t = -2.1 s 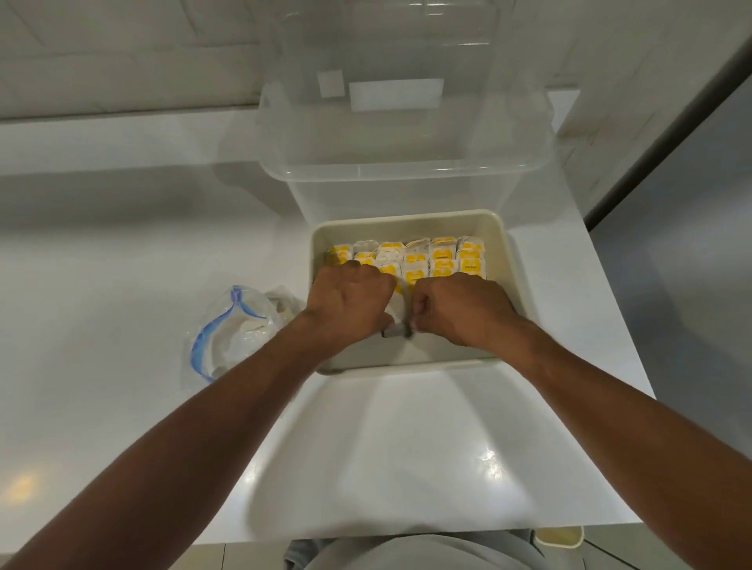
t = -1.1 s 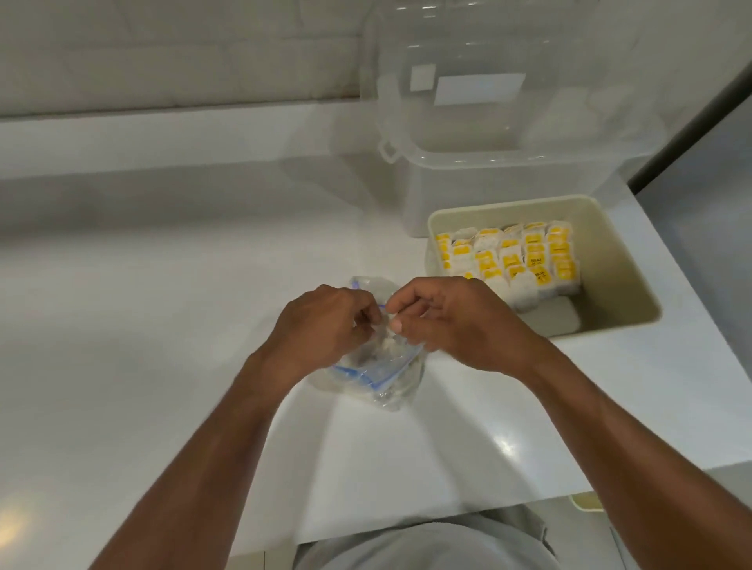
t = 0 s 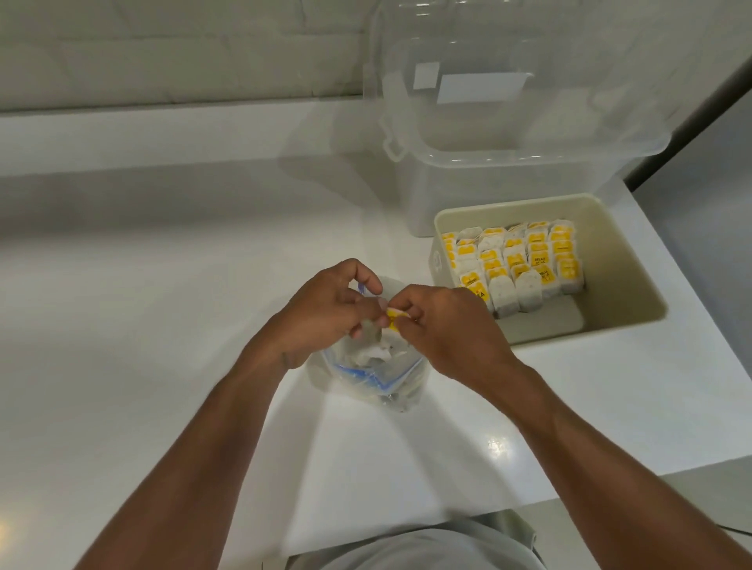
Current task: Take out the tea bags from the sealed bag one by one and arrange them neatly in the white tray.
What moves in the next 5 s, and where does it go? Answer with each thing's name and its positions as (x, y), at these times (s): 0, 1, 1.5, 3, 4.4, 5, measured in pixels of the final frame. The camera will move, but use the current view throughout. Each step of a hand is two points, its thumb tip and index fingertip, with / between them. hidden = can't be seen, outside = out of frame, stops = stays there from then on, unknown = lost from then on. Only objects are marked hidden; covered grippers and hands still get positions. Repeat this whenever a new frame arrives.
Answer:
tea bag with yellow tag: (395, 319) (411, 297) (408, 305) (492, 283) (589, 283) (577, 294)
tea bag with yellow tag: hidden (380, 316) (377, 304) (469, 266) (550, 289) (556, 294)
left hand: (382, 307)/(377, 295) (374, 310)/(364, 320) (366, 301)/(377, 293) (458, 259)/(465, 254) (550, 266)/(539, 267) (564, 283)/(542, 256)
right hand: (392, 315)/(388, 309) (413, 284)/(414, 282) (410, 292)/(413, 295) (506, 280)/(507, 271) (601, 240)/(611, 255) (588, 271)/(592, 275)

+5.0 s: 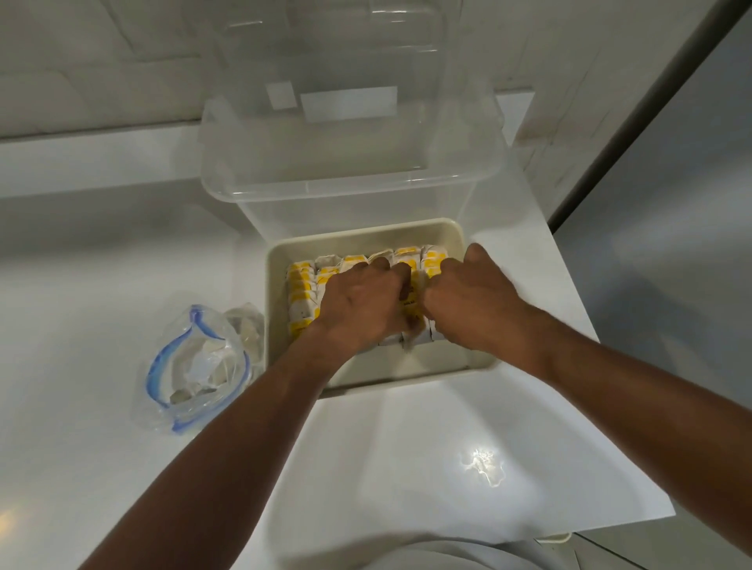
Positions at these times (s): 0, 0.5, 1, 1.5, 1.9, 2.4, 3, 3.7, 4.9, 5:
tea bag with yellow tag: (436, 330) (439, 325) (442, 319) (445, 314) stops
white tea bag: hidden hidden hidden hidden hidden (203, 391) (210, 379) (201, 378) (170, 370) (165, 382)
left hand: (419, 318)/(402, 287) (406, 321)/(393, 288) (352, 330)/(327, 318) (181, 371)/(184, 359) (198, 395)/(198, 369) (195, 386)/(196, 384) (216, 376)/(214, 386) (211, 362)/(208, 366) (154, 349)/(159, 349) (160, 354)/(160, 343)
right hand: (442, 305)/(440, 311) (425, 324)/(429, 318) (351, 328)/(361, 317) (216, 375)/(208, 352) (207, 394)/(212, 374) (206, 399)/(205, 352) (211, 382)/(219, 389) (207, 384)/(204, 392) (179, 365)/(175, 369) (172, 380)/(171, 380)

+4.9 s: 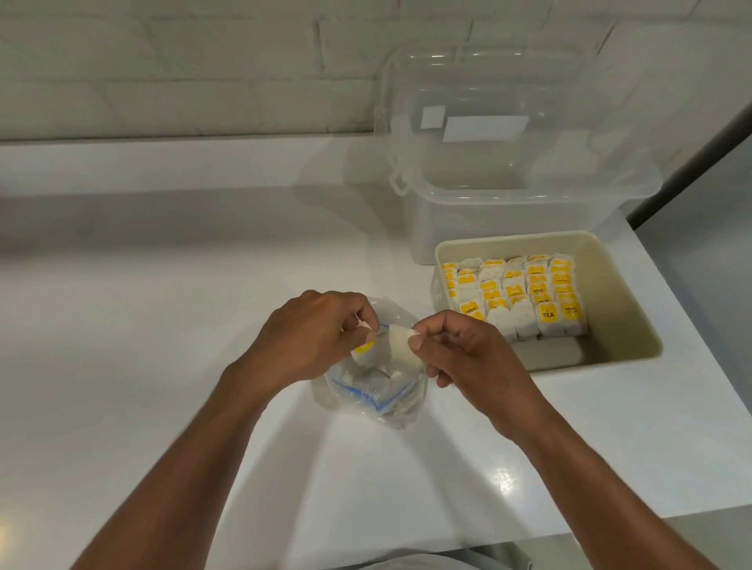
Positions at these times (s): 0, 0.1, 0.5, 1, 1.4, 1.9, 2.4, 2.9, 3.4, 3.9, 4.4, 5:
white tea bag: (404, 346) (398, 357) (388, 351) (433, 333) (527, 322) (504, 354) (488, 336) (487, 341) (480, 337) (485, 344) stops
tea bag with yellow tag: (365, 346) (360, 349) (364, 342) (401, 326) (490, 321) (472, 350) (460, 339) (462, 346) (456, 351) (475, 350) hidden hidden
left hand: (368, 330)/(371, 330) (368, 335)/(367, 325) (371, 336)/(380, 334) (409, 317)/(417, 314) (501, 306)/(509, 305) (476, 324)/(478, 324) (462, 298)/(457, 305) (469, 296)/(466, 302) (472, 344)/(451, 303) (495, 317)/(491, 293) (384, 305)/(392, 302) (370, 382)/(365, 371)
right hand: (412, 342)/(411, 344) (405, 355)/(407, 354) (397, 346)/(400, 344) (442, 324)/(440, 320) (528, 311)/(534, 308) (505, 343)/(508, 337) (493, 323)/(489, 319) (486, 328)/(493, 323) (485, 342)/(493, 320) (485, 324)/(500, 316) (438, 320)/(443, 317) (383, 371)/(380, 359)

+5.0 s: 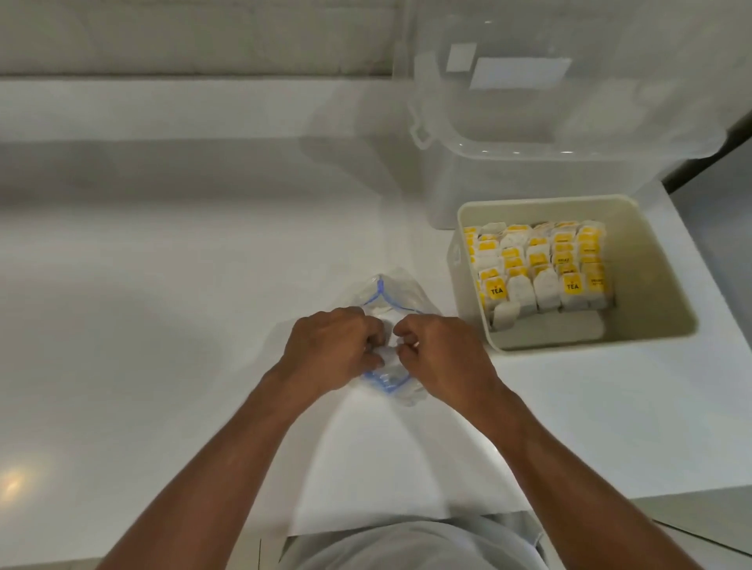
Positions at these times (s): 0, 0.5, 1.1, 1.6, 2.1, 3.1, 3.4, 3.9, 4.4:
white tea bag: (391, 337) (384, 325) (437, 311) (444, 311) (434, 322) (417, 334) (443, 332) (593, 298) (581, 322)
white tea bag: hidden hidden hidden (402, 335) (394, 303) (401, 318) (420, 319) (560, 300) (553, 308)
left hand: (382, 352)/(377, 340) (378, 322)/(380, 309) (417, 335)/(405, 337) (398, 321)/(404, 317) (395, 312)/(413, 294) (405, 319)/(405, 318) (423, 314)/(427, 317) (556, 285)/(559, 284) (542, 293)/(542, 291)
right hand: (396, 341)/(393, 328) (412, 344)/(399, 296) (446, 299)/(444, 305) (453, 301)/(450, 307) (451, 312)/(447, 311) (421, 322)/(426, 320) (449, 324)/(453, 320) (600, 286)/(605, 282) (587, 311)/(592, 306)

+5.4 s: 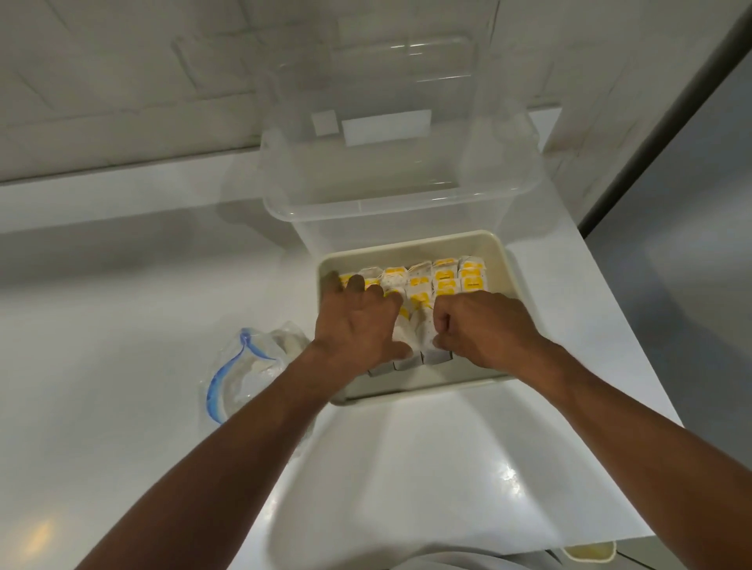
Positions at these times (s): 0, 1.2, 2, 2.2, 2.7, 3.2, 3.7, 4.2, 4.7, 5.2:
white tea bag: hidden hidden hidden (264, 397) (276, 397) (267, 403) (248, 398) (223, 397) (191, 385) (279, 340)
white tea bag: hidden hidden hidden hidden hidden hidden (228, 389) (224, 363) (215, 343) (268, 333)
left hand: (409, 346)/(384, 307) (253, 395)/(266, 387) (266, 390)/(259, 395) (261, 379)/(257, 381) (260, 419)/(269, 402) (250, 381)/(249, 381) (214, 392)/(237, 383) (220, 355)/(223, 359) (213, 335)/(216, 346) (269, 320)/(274, 316)
right hand: (434, 338)/(443, 328) (261, 401)/(244, 389) (263, 417)/(265, 387) (254, 420)/(261, 369) (267, 397)/(283, 397) (268, 394)/(274, 403) (253, 389)/(253, 391) (225, 392)/(229, 391) (195, 374)/(203, 367) (281, 326)/(288, 319)

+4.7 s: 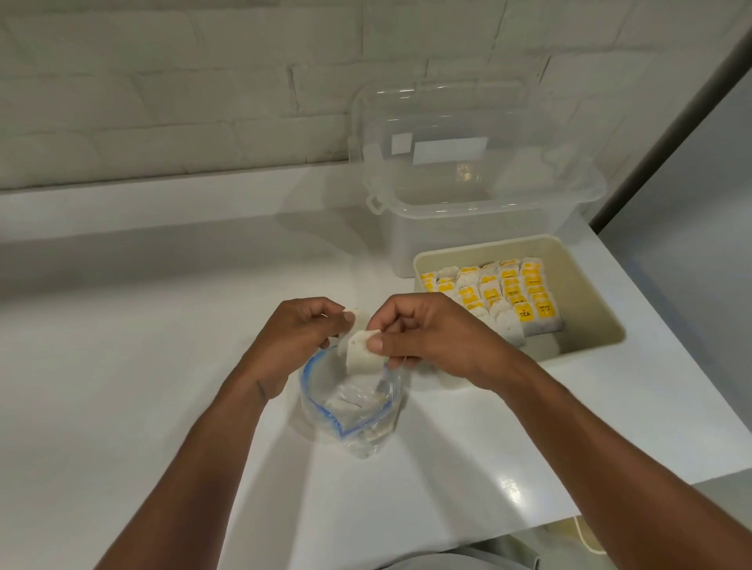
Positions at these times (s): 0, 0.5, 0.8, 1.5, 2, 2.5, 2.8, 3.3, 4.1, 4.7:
white tea bag: (365, 353) (442, 309) (523, 299) (590, 305) (583, 319) (574, 318) (562, 326) hidden hidden (566, 313)
white tea bag: (350, 324) (423, 305) (505, 299) (574, 310) (558, 318) (561, 320) (537, 330) (541, 320) stops
left hand: (352, 316)/(353, 327) (418, 297)/(421, 294) (488, 295)/(487, 290) (541, 320)/(541, 314) (531, 306)/(519, 301) (533, 309)/(518, 301) (533, 329)/(515, 310) (477, 334)/(469, 308) (481, 314)/(473, 299) (406, 332)/(392, 321)
right hand: (370, 342)/(374, 336) (438, 299)/(443, 293) (511, 290)/(511, 283) (575, 301)/(568, 298) (578, 294)/(578, 301) (571, 292)/(563, 293) (561, 313)/(563, 319) (542, 332)/(532, 329) (495, 312)/(497, 313) (425, 325)/(428, 325)

